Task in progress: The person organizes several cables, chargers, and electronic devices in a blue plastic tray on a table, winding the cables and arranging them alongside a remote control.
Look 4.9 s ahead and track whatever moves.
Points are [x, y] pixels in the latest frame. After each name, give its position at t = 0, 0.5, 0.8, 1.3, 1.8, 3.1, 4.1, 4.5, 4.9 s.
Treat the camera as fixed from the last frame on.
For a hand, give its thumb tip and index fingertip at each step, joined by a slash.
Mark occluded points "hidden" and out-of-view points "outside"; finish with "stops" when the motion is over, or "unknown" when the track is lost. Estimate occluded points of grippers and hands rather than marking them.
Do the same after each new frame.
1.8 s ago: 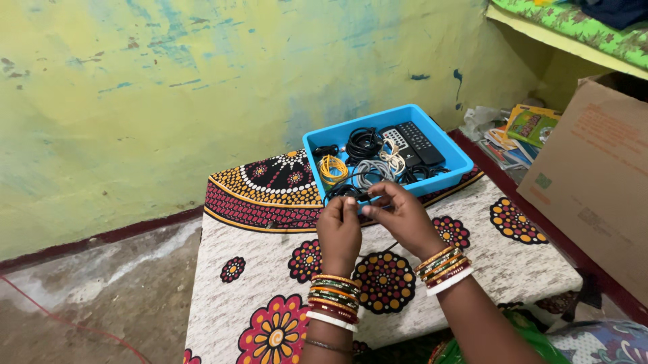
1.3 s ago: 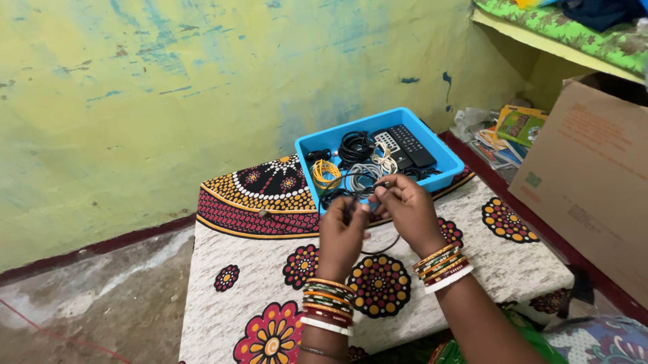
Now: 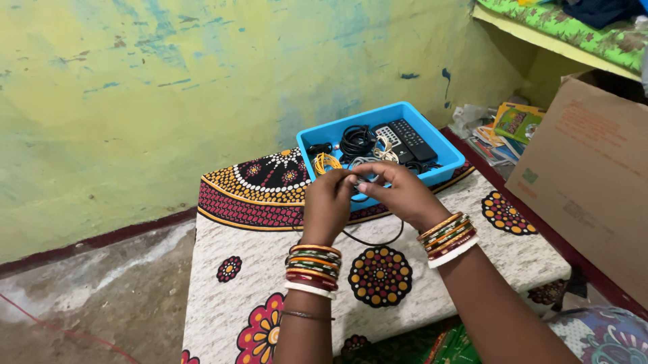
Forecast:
black USB cable: [358, 196] [364, 181] [370, 185] [352, 194] [361, 209] [353, 191] [346, 192] [350, 190] [361, 217]
left hand: [351, 176]/[349, 177] [358, 182]/[356, 177] [360, 190]/[368, 178] [338, 190]/[347, 182] [352, 201]/[359, 195] [343, 196]/[348, 193] [339, 201]/[345, 194] [341, 194]/[347, 188] [344, 205]/[347, 198]
right hand: [363, 188]/[355, 176] [374, 175]/[371, 167] [380, 175]/[377, 166] [362, 193]/[351, 185] [369, 199]/[357, 194] [365, 189]/[356, 185] [354, 202]/[353, 204] [356, 197]/[353, 200] [377, 196]/[373, 182]

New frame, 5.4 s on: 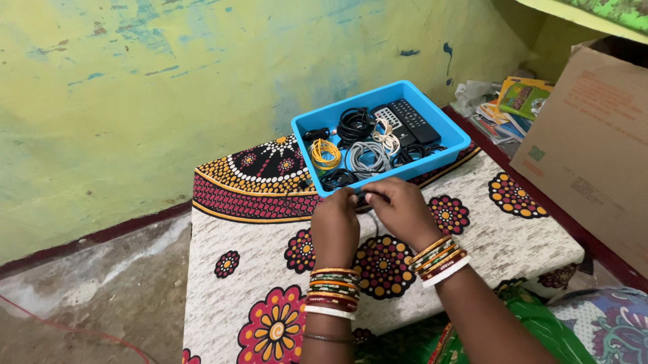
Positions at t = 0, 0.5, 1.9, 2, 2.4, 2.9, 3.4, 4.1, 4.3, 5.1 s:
black USB cable: [360, 202] [367, 198] [378, 205] [378, 203] [375, 198] [363, 204] [359, 209] [368, 193] [366, 189] [359, 202]
left hand: [355, 197]/[355, 197] [355, 195]/[368, 187] [364, 198]/[370, 194] [365, 199]/[373, 193] [359, 199]/[370, 191] [349, 199]/[356, 195] [349, 200]/[356, 199] [350, 198]/[364, 192] [352, 200]/[368, 194] [353, 200]/[360, 197]
right hand: [369, 196]/[365, 187] [380, 187]/[373, 184] [383, 185]/[375, 184] [386, 185]/[378, 183] [391, 179]/[386, 182] [374, 186]/[367, 176] [365, 200]/[356, 194] [381, 185]/[375, 181] [380, 184]/[375, 181] [361, 207]/[354, 187]

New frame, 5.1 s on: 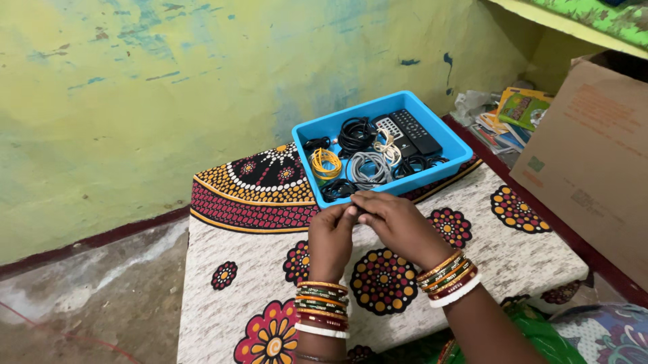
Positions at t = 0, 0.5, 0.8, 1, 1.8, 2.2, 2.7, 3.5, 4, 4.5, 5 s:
black USB cable: [357, 212] [358, 218] [361, 210] [359, 207] [363, 209] [361, 203] [356, 200] [377, 196] [373, 191] [365, 200] [366, 195]
left hand: [352, 209]/[358, 206] [352, 211]/[360, 214] [346, 213]/[358, 208] [344, 207]/[360, 213] [345, 215]/[362, 211] [344, 206]/[362, 207] [344, 206]/[351, 206] [359, 203]/[369, 188] [360, 204]/[374, 195] [349, 210]/[362, 203] [355, 207]/[367, 196]
right hand: [360, 217]/[352, 196] [362, 215]/[357, 203] [369, 207]/[360, 198] [366, 207]/[354, 199] [375, 202]/[362, 195] [376, 192]/[363, 191] [370, 206]/[359, 192] [388, 190]/[377, 188] [388, 188]/[379, 192] [375, 197]/[373, 188] [382, 189]/[374, 190]

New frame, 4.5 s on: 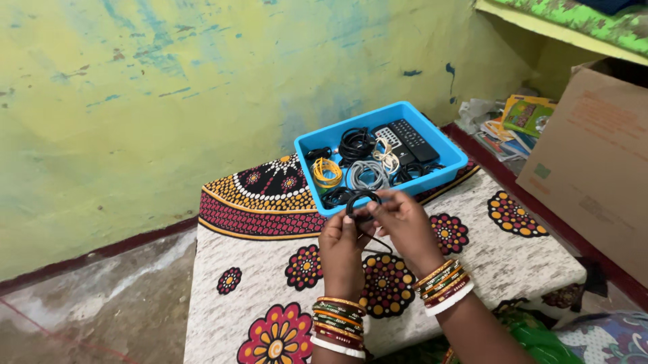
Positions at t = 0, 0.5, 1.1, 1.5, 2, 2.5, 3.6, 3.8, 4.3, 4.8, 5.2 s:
black USB cable: [363, 207] [364, 202] [345, 199] [313, 194] [327, 203] [360, 214] [369, 226] [367, 227] [371, 223] [375, 223] [383, 229]
left hand: [348, 217]/[361, 210] [354, 215]/[365, 204] [341, 212]/[348, 200] [306, 200]/[310, 196] [315, 210]/[320, 202] [349, 219]/[356, 213] [356, 222]/[361, 214] [355, 224]/[360, 212] [360, 220]/[361, 219] [364, 222]/[365, 202] [371, 221]/[383, 215]
right hand: [372, 205]/[372, 196] [379, 196]/[372, 198] [358, 204]/[356, 196] [350, 227]/[344, 229] [366, 220]/[364, 229] [381, 203]/[373, 198] [378, 213]/[370, 191] [376, 218]/[364, 204] [376, 216]/[363, 205] [385, 216]/[369, 207] [392, 215]/[375, 208]

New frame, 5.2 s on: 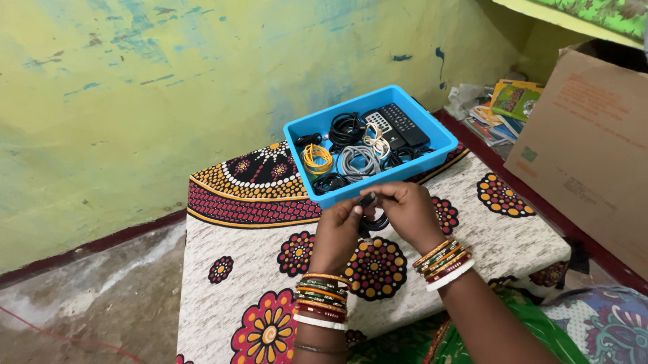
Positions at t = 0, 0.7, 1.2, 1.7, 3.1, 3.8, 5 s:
black USB cable: [373, 213] [336, 191] [326, 195] [311, 197] [350, 197] [341, 202] [336, 207]
left hand: [361, 206]/[373, 200] [327, 194]/[334, 189] [319, 198]/[322, 194] [306, 202]/[309, 196] [361, 213]/[353, 195] [343, 203]/[340, 203] [333, 206]/[335, 200]
right hand: [382, 200]/[365, 193] [347, 204]/[348, 201] [344, 218]/[342, 217] [346, 217]/[345, 218] [363, 195]/[359, 184] [366, 196]/[353, 194] [365, 198]/[358, 190]

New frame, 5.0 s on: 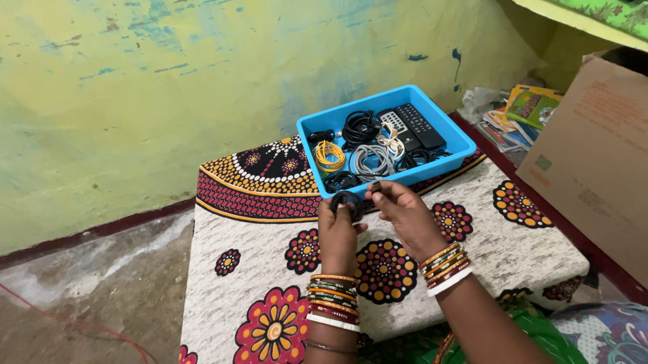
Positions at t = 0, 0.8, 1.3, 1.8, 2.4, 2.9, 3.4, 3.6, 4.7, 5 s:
black USB cable: [347, 205] [368, 207] [349, 204] [351, 205] [371, 211] [373, 212] [361, 195] [355, 205] stops
left hand: [344, 203]/[346, 198] [357, 207]/[363, 204] [328, 201]/[339, 206] [345, 204]/[354, 204] [356, 201]/[366, 207] [381, 214]/[383, 220] [344, 191]/[356, 204] [336, 199]/[351, 203] [342, 203]/[352, 209] [346, 201]/[349, 204]
right hand: [378, 197]/[371, 189] [378, 195]/[373, 190] [390, 189]/[387, 189] [362, 201]/[360, 193] [373, 193]/[367, 203] [375, 197]/[382, 214] [370, 195]/[364, 189] [393, 189]/[385, 181] [363, 205]/[371, 205] [366, 206]/[361, 202]

